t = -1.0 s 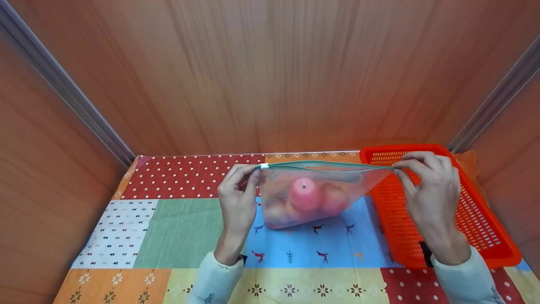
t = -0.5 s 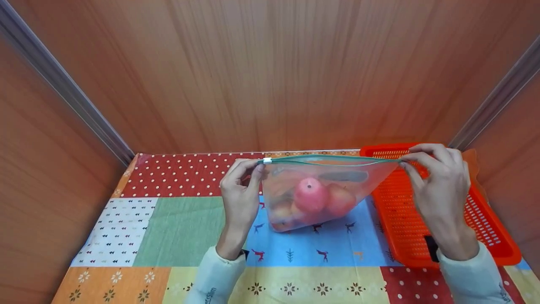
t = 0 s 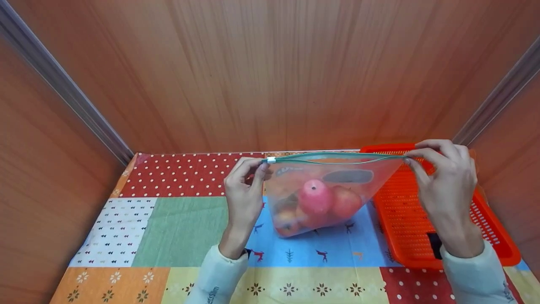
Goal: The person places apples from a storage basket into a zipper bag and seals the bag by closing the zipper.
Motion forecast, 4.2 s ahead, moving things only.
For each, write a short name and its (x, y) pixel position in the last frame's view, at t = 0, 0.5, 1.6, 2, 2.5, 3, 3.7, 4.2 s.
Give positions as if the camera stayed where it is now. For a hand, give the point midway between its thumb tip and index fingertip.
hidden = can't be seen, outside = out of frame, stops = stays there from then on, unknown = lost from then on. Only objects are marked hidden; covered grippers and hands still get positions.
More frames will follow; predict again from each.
right hand: (404, 156) (404, 156) (328, 175) (283, 169) (266, 163) (271, 160) (291, 158) (307, 158)

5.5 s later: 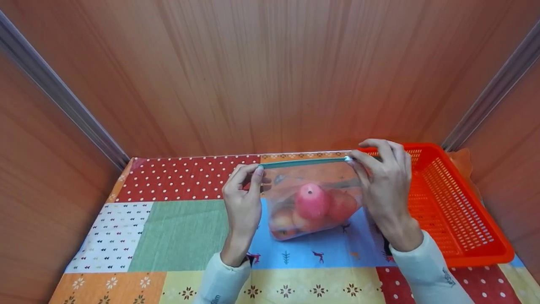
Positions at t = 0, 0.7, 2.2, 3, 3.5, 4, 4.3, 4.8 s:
clear zipper bag of apples: (319, 197) (319, 197) (320, 210) (321, 242) (316, 258) (312, 264) stops
left hand: (262, 168) (261, 170) (258, 186) (260, 232) (265, 260) (266, 287) (266, 303) unknown
right hand: (345, 157) (371, 158) (391, 187) (393, 258) (379, 286) outside outside unknown

